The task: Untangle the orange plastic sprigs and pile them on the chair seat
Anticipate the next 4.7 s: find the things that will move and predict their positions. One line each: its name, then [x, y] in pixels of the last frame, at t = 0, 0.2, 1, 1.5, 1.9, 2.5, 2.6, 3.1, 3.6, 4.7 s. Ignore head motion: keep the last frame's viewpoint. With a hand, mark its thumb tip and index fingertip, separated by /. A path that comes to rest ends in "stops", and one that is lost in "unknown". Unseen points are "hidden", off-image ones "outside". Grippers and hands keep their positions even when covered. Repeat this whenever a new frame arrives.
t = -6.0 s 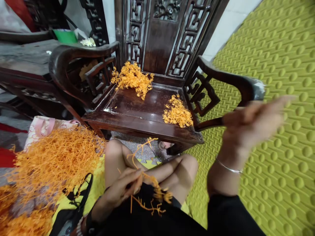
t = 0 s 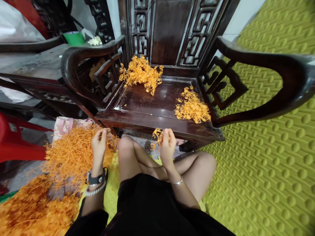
small orange plastic sprig cluster: [157, 136] [152, 141] [111, 130] [137, 138] [140, 138] [148, 140] [147, 140] [153, 141] [172, 140] [229, 154]
left hand: [107, 129]/[111, 129] [148, 134]/[150, 128] [100, 109]/[106, 124] [128, 116]/[131, 134] [130, 117]/[134, 134] [140, 120]/[148, 134] [139, 122]/[149, 133] [147, 128]/[146, 142] [170, 125]/[170, 140] [206, 106]/[202, 106]
right hand: [165, 128]/[162, 137] [155, 133]/[155, 143] [203, 143]/[194, 158] [195, 106]/[192, 114] [199, 99]/[195, 101] [149, 143]/[148, 147] [149, 143]/[150, 147] [153, 141]/[155, 146] [173, 141]/[171, 143] [236, 155]/[225, 150]

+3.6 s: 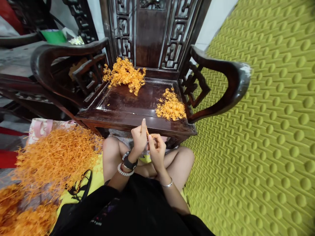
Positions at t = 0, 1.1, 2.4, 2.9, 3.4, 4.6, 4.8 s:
small orange plastic sprig cluster: [148, 134] [195, 144] hidden hidden hidden hidden hidden
tangled bunch of orange plastic sprigs: hidden hidden hidden hidden [129, 92] outside [141, 13]
left hand: [145, 121]/[147, 135] [181, 104]/[177, 105] [69, 150]/[57, 151] [82, 104]/[86, 100] [136, 89]/[138, 82] [130, 70]/[127, 68] [127, 48]/[134, 51]
right hand: [149, 135]/[148, 138] [199, 144]/[193, 141] [120, 144]/[122, 138] [130, 95]/[136, 90] [128, 106]/[127, 106] outside outside

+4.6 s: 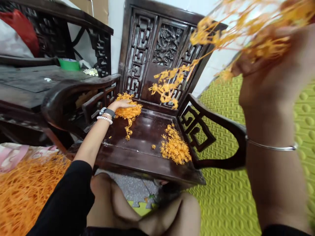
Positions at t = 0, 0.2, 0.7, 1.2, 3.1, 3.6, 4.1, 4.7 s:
tangled bunch of orange plastic sprigs: [231, 43] [176, 89] [119, 166] [123, 166] outside outside outside [70, 229]
left hand: [135, 104]/[132, 100] [142, 92]/[146, 94] [121, 138]/[134, 136] [97, 152]/[137, 144] outside/[127, 221] unknown
right hand: [264, 36]/[258, 26] [212, 79]/[212, 69] [146, 143]/[142, 137] [153, 156]/[149, 143] [157, 234]/[149, 229] outside [131, 143]/[132, 143] [128, 131]/[132, 128]

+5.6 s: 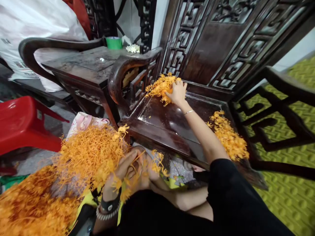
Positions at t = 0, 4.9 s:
tangled bunch of orange plastic sprigs: [125, 169] [187, 198]
left hand: [132, 160]/[135, 160] [185, 202]/[185, 210]
right hand: [165, 90]/[170, 87] [247, 178]/[230, 198]

